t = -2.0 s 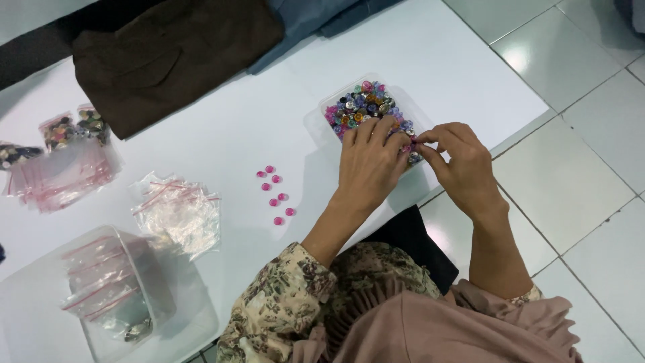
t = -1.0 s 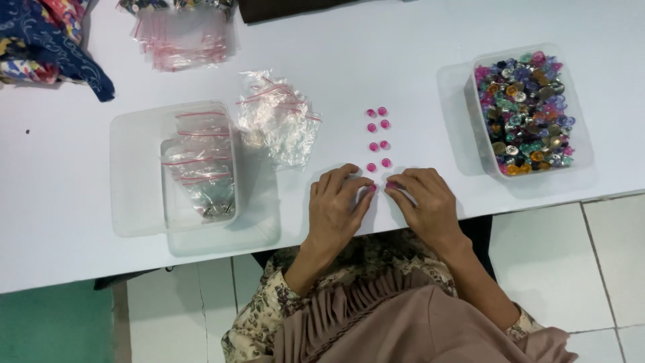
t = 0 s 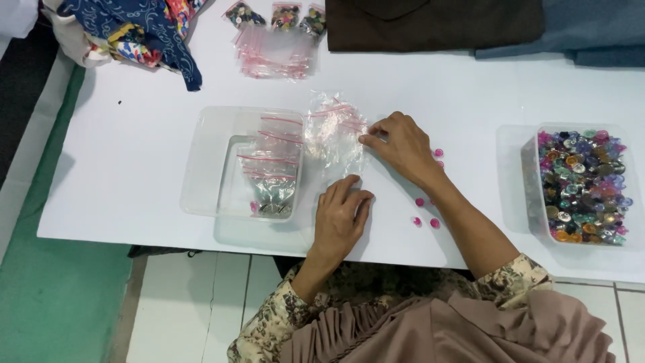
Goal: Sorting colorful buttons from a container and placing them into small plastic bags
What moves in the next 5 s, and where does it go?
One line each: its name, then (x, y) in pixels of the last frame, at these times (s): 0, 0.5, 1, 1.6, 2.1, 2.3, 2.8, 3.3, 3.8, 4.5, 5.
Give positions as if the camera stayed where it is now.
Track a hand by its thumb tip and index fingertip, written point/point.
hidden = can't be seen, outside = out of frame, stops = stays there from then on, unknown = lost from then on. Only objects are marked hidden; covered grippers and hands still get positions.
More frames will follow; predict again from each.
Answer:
small clear zip bag with red seal: (348, 144) (351, 141) (361, 153) (443, 134) (428, 121) (436, 126) (438, 124) (437, 135) (429, 140) (413, 118) (412, 120)
left hand: (367, 201)/(370, 197) (367, 200)/(369, 196) (366, 200)/(368, 195) (430, 158)/(412, 122) (430, 122)/(429, 121) (432, 130)/(431, 129) (433, 139)/(437, 128) (440, 148)/(448, 115) (444, 154)/(451, 120) (430, 136)/(427, 94) (430, 137)/(426, 96)
right hand: (362, 141)/(371, 137) (375, 149)/(376, 139) (384, 144)/(381, 134) (465, 130)/(482, 99) (455, 136)/(461, 120) (439, 145)/(448, 130) (437, 143)/(443, 144) (437, 148)/(435, 138) (439, 159)/(431, 141) (431, 155)/(432, 141) (427, 153)/(426, 143)

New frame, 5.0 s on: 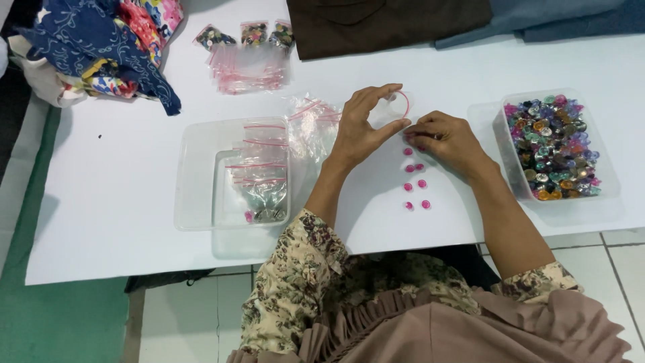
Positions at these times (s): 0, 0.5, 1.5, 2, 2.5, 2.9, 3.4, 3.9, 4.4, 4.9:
small clear zip bag with red seal: (389, 109) (385, 111) (393, 119) (397, 123) (401, 124) (399, 120) (410, 124) (401, 112) (407, 120) (405, 120)
pair of pink buttons: (411, 136) (408, 134) (429, 106) (425, 115) hidden hidden hidden hidden hidden hidden
pair of pink buttons: (411, 151) (411, 151) (411, 151) (411, 151) (411, 151) (411, 151) (411, 151) (411, 151) (415, 152) (433, 119)
left hand: (409, 123)/(398, 85) (405, 124)/(397, 87) (413, 134)/(404, 96) (413, 138)/(408, 101) (420, 139)/(416, 101) (419, 132)/(409, 95) (429, 136)/(421, 100) (420, 123)/(408, 87) (425, 131)/(414, 95) (422, 132)/(411, 97)
right hand: (409, 140)/(406, 131) (409, 138)/(405, 128) (427, 107)/(428, 100) (426, 117)/(426, 107) (458, 97)/(457, 88) (470, 76)/(472, 69) (430, 110)/(431, 99) (461, 96)/(458, 92) (419, 155)/(415, 147) (433, 123)/(433, 110)

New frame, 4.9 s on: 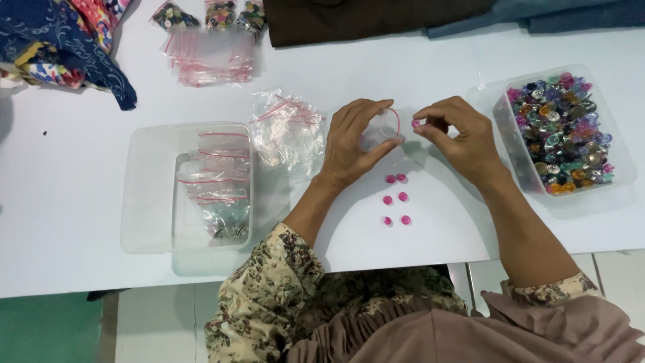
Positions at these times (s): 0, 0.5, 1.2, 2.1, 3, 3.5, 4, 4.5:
pair of pink buttons: (396, 178) (396, 178) (396, 178) (393, 176) (417, 136) hidden hidden hidden
left hand: (401, 140)/(389, 100) (405, 145)/(395, 103) (410, 150)/(401, 111) (399, 140)/(384, 97) (409, 147)/(400, 107) (407, 145)/(396, 103) (400, 138)/(381, 93) (402, 141)/(386, 98)
right hand: (415, 129)/(415, 114) (416, 129)/(417, 117) (414, 132)/(414, 119) (394, 182)/(388, 174) (413, 140)/(411, 124) (426, 128)/(428, 117) (396, 203)/(384, 183) (397, 195)/(388, 189)

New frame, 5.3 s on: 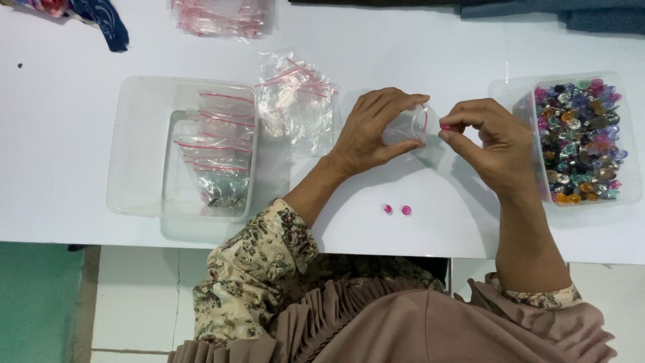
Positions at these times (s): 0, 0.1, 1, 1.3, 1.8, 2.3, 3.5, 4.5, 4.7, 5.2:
small clear zip bag with red seal: (407, 125) (407, 125) (407, 126) (406, 120) (398, 111) (402, 115) (412, 131) (432, 112) (437, 112) (444, 113)
pink button: (387, 209) (387, 209) (387, 209) (387, 209) (388, 209) (423, 160) hidden hidden hidden hidden
pink button: (406, 210) (406, 210) (406, 210) (406, 210) (404, 209) (435, 158) hidden hidden hidden hidden
left hand: (424, 144)/(424, 101) (424, 144)/(423, 101) (423, 144)/(423, 101) (424, 140)/(421, 92) (417, 131)/(408, 81) (421, 137)/(415, 86) (431, 155)/(429, 101) (423, 141)/(429, 110) (422, 140)/(427, 109) (422, 137)/(424, 120)
right hand: (440, 130)/(444, 121) (438, 132)/(442, 120) (432, 134)/(437, 120) (436, 135)/(440, 121) (395, 219)/(378, 205) (414, 170)/(409, 157) (454, 122)/(447, 111) (445, 117)/(446, 113) (433, 125)/(437, 119) (427, 123)/(431, 119)

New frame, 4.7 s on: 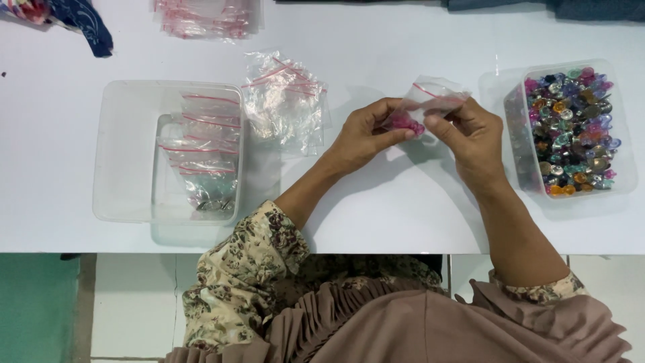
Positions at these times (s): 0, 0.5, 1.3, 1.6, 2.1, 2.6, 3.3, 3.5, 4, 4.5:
small clear zip bag with red seal: (428, 106) (435, 107) (420, 102) (414, 102) (418, 107) (436, 99) (444, 114) (442, 111) (444, 114) (436, 92)
left hand: (414, 135)/(418, 103) (414, 132)/(415, 115) (401, 113)/(401, 111) (399, 113)/(399, 113) (401, 114)/(398, 111) (418, 142)/(414, 120) (414, 139)/(414, 123) (412, 141)/(412, 131) (413, 145)/(413, 133) (410, 128)/(407, 117)
right hand: (424, 119)/(428, 113) (418, 117)/(422, 113) (419, 113)/(417, 115) (415, 120)/(419, 114) (412, 121)/(414, 115) (421, 117)/(425, 114) (414, 122)/(421, 118) (412, 122)/(419, 116) (416, 117)/(416, 122) (412, 128)/(423, 90)

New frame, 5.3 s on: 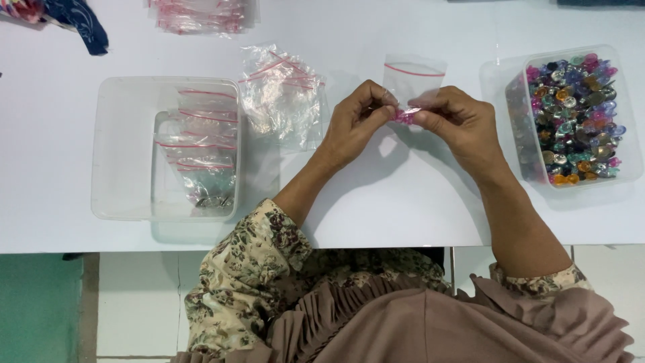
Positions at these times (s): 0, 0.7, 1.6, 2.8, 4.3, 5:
small clear zip bag with red seal: (412, 89) (410, 82) (416, 93) (431, 115) (424, 96) (422, 111)
left hand: (392, 106)/(393, 104) (400, 105)/(397, 111) (409, 119)/(404, 111) (413, 132)/(410, 128) (409, 117)/(408, 115) (409, 120)/(406, 111)
right hand: (413, 115)/(414, 103) (427, 102)/(422, 93) (407, 116)/(412, 105) (407, 121)/(413, 111) (413, 112)/(416, 103) (420, 109)/(426, 103)

